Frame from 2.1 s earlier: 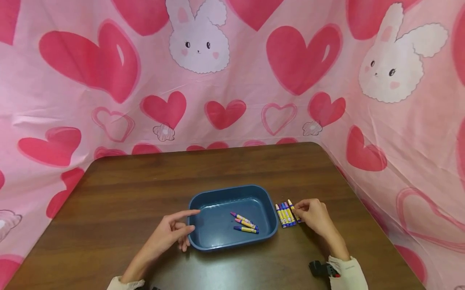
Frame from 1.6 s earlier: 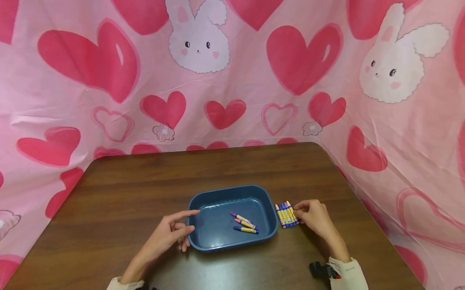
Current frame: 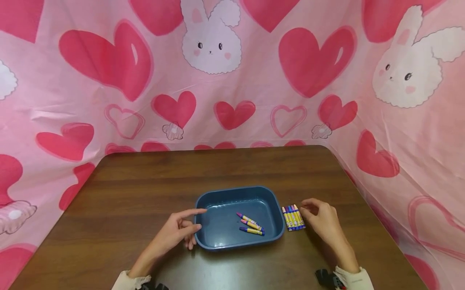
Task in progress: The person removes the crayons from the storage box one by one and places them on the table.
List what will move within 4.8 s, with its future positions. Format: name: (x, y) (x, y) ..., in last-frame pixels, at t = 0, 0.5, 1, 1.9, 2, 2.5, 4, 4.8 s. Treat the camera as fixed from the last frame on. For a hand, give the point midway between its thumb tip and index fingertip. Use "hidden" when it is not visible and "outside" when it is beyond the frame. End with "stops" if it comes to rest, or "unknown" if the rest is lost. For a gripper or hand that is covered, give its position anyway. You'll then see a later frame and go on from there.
purple crayon: (247, 218) (247, 218) (247, 218) (247, 219) (247, 218) (249, 223) (267, 201) (302, 195)
right hand: (303, 209) (282, 204) (252, 206) (249, 223) (249, 223) (250, 227) (267, 206) (303, 200)

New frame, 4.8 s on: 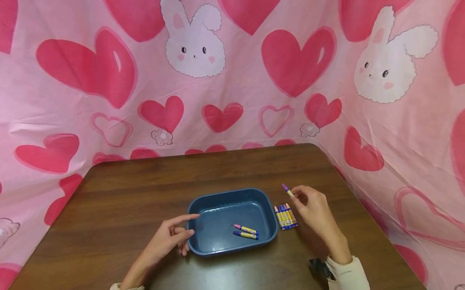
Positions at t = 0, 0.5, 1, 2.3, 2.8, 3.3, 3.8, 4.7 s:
purple crayon: (291, 193) (294, 207) (292, 214) stops
pink crayon: (246, 229) (246, 229) (246, 229) (246, 229) (246, 229) (246, 229) (237, 230) (240, 230)
right hand: (293, 199) (298, 213) (297, 215) (300, 210) (289, 209) (257, 218) (241, 226) (243, 232)

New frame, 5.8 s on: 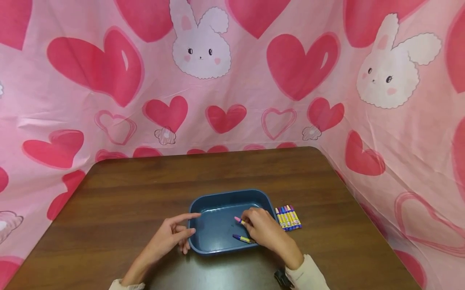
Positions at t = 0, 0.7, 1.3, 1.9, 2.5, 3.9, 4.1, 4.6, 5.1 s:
pink crayon: (242, 222) (254, 212) (285, 201) (298, 210) stops
right hand: (242, 225) (253, 217) (285, 203) (299, 210) (302, 215) (296, 209) (289, 205) (249, 218) (238, 240)

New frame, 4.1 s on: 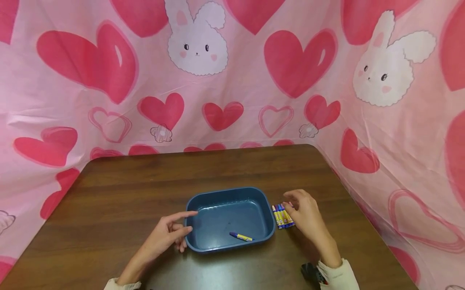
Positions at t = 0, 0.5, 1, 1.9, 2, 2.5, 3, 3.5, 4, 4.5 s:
dark blue crayon: (242, 237) (242, 237) (237, 235) (237, 230) (238, 230) (239, 230) (239, 217) (255, 203) (289, 195) (299, 207)
right hand: (285, 202) (246, 216) (235, 238) (236, 230) (236, 230) (238, 230) (237, 219) (253, 206) (289, 196) (300, 206)

